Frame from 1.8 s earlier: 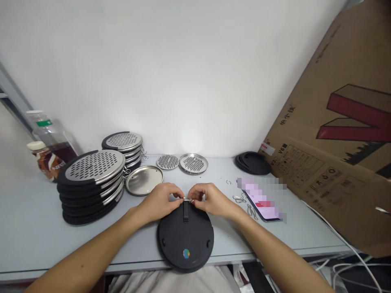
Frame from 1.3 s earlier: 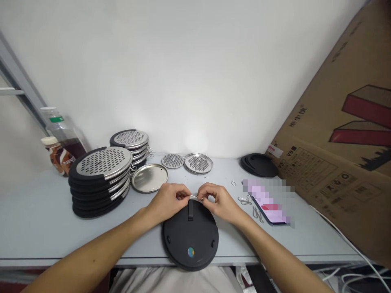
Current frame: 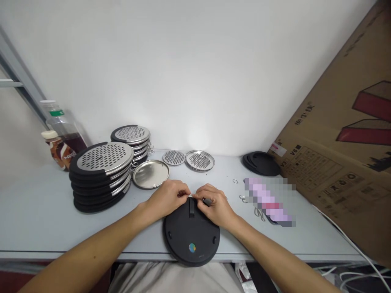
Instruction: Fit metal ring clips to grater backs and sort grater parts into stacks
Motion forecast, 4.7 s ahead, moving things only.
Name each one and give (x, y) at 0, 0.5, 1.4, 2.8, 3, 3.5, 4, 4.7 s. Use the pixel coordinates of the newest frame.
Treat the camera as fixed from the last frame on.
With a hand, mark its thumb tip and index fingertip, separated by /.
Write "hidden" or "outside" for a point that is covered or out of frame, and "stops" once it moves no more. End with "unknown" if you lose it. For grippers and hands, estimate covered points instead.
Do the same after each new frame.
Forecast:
round steel grater with black back: (191, 232) (191, 232) (192, 233) (200, 212) (199, 214) (194, 187) (195, 196) (197, 198)
left hand: (186, 195)/(191, 198) (187, 200)/(194, 200) (190, 202)/(194, 205) (196, 249)/(211, 213) (200, 253)/(217, 220) (193, 189)/(197, 179) (184, 172)/(189, 174) (194, 185)/(190, 173)
right hand: (200, 199)/(192, 200) (200, 200)/(191, 201) (202, 200)/(196, 203) (204, 185)/(202, 191) (204, 187)/(203, 189) (210, 173)/(209, 186) (209, 176)/(204, 187) (212, 174)/(204, 183)

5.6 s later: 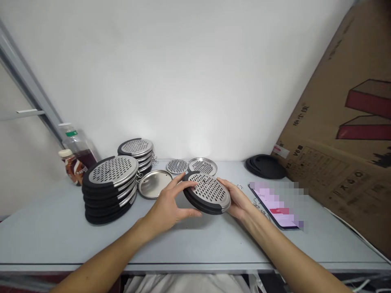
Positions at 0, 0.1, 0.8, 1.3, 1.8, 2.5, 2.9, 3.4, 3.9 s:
round steel grater with black back: (206, 193) (206, 193) (160, 164) (110, 164) stops
shallow round steel pan: (155, 183) (155, 183) (155, 183) (155, 183) (155, 183) (156, 180) (157, 178) (198, 206) (199, 208)
left hand: (201, 214)/(197, 184) (199, 211)/(196, 185) (148, 184)/(139, 163) (94, 179)/(89, 165) (100, 173)/(90, 159) (170, 185)/(169, 190) (164, 185)/(168, 184) (196, 224)/(202, 225) (192, 199)/(194, 194)
right hand: (215, 179)/(211, 179) (215, 180)/(210, 180) (219, 175)/(206, 181) (216, 177)/(205, 184) (214, 179)/(204, 186) (200, 196)/(198, 195) (201, 194)/(199, 194) (214, 181)/(208, 179) (211, 189)/(208, 184)

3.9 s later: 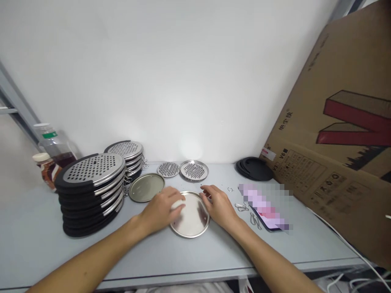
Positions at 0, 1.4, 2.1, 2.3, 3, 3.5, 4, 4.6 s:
flat perforated steel disc: (169, 169) (172, 163) (191, 210) (189, 211) (188, 214) stops
left hand: (182, 205)/(185, 200) (179, 169)/(170, 158) (174, 245)/(185, 204) (176, 243)/(184, 209) (177, 243)/(183, 211) (184, 187)/(185, 175) (187, 176)/(190, 178) (182, 175)/(182, 173)
right hand: (202, 194)/(199, 189) (200, 194)/(197, 188) (201, 197)/(199, 192) (199, 201)/(197, 197) (203, 200)/(198, 198) (202, 190)/(198, 190) (204, 190)/(200, 187) (215, 172)/(213, 165)

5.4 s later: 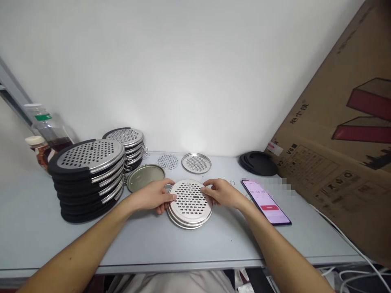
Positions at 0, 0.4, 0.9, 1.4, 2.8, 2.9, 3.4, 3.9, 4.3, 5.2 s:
rimmed perforated steel lid: (190, 201) (187, 202) (188, 203) (190, 206) (191, 204) (191, 204) (191, 204) (191, 204) (188, 198) (189, 193)
black round grater back: (258, 163) (258, 163) (258, 163) (258, 163) (252, 161) (252, 161) (269, 148) (230, 182) (221, 191) (205, 200)
left hand: (179, 195)/(177, 187) (176, 196)/(174, 188) (182, 215)/(186, 184) (188, 229)/(193, 193) unknown
right hand: (201, 188)/(202, 192) (199, 191)/(199, 191) (199, 215)/(195, 184) (199, 230)/(192, 186) (247, 158)/(250, 158) (247, 159)/(250, 158) (266, 154)/(271, 150) (235, 165)/(231, 163) (226, 178)/(214, 168) (217, 202)/(209, 177)

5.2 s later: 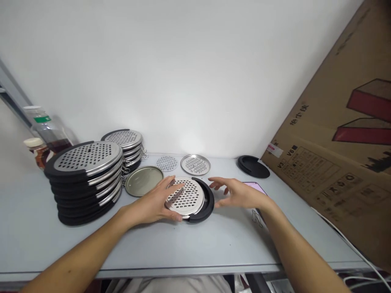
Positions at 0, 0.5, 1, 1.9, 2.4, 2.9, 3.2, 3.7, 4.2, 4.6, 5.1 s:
rimmed perforated steel lid: (185, 197) (182, 196) (184, 198) (181, 175) hidden hidden hidden hidden hidden hidden hidden
black round grater back: (203, 203) (204, 202) (197, 205) (187, 188) (180, 218) (181, 220) stops
small metal hook clip: (241, 202) (241, 202) (241, 202) (241, 202) (241, 202) (241, 202) (241, 202) (234, 189) (220, 176) (219, 172) (223, 169)
left hand: (180, 222)/(184, 185) (170, 213)/(178, 178) (175, 218)/(183, 182) (173, 182)/(174, 180) (182, 189)/(181, 186) (183, 200)/(184, 188) (183, 200)/(185, 192) (183, 201)/(185, 192) (209, 200)/(209, 196) (222, 207)/(223, 204) (221, 207)/(223, 204)
right hand: (216, 205)/(207, 179) (213, 213)/(202, 181) (208, 215)/(196, 182) (205, 190)/(200, 198) (198, 207)/(206, 219) (234, 178)/(231, 179) (241, 192)/(235, 188) (239, 197)/(229, 191) (223, 176)/(219, 175) (223, 172)/(218, 167) (225, 165)/(220, 163)

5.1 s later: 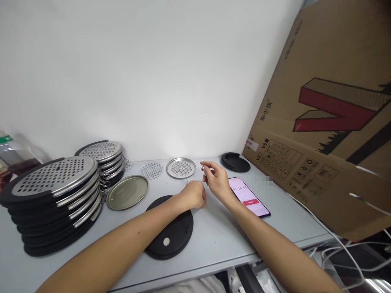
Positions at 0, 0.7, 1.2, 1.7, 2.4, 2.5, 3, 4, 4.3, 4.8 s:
small metal hook clip: (203, 169) (174, 182) (178, 174) (178, 174) (177, 177) (175, 176) (178, 177) (169, 186) (169, 186) (167, 189)
small open metal ring: hidden (163, 187) (159, 187) (160, 188) (158, 185) (155, 182) (160, 184) (167, 188) (167, 187) (164, 191)
left hand: (205, 207)/(207, 204) (161, 188)/(162, 186) (155, 186)/(160, 185) (152, 189)/(161, 187) (153, 187)/(160, 185) (150, 187)/(157, 183) (155, 186)/(161, 183) (164, 186)/(167, 184) (163, 187)/(167, 183) (161, 188)/(163, 187)
right hand: (204, 166)/(200, 164) (173, 180)/(169, 178) (182, 176)/(176, 177) (181, 177)/(177, 175) (180, 178)/(176, 176) (179, 178)/(175, 178) (177, 177)/(175, 177) (170, 187)/(165, 186) (170, 186)/(164, 185) (171, 188)/(168, 188)

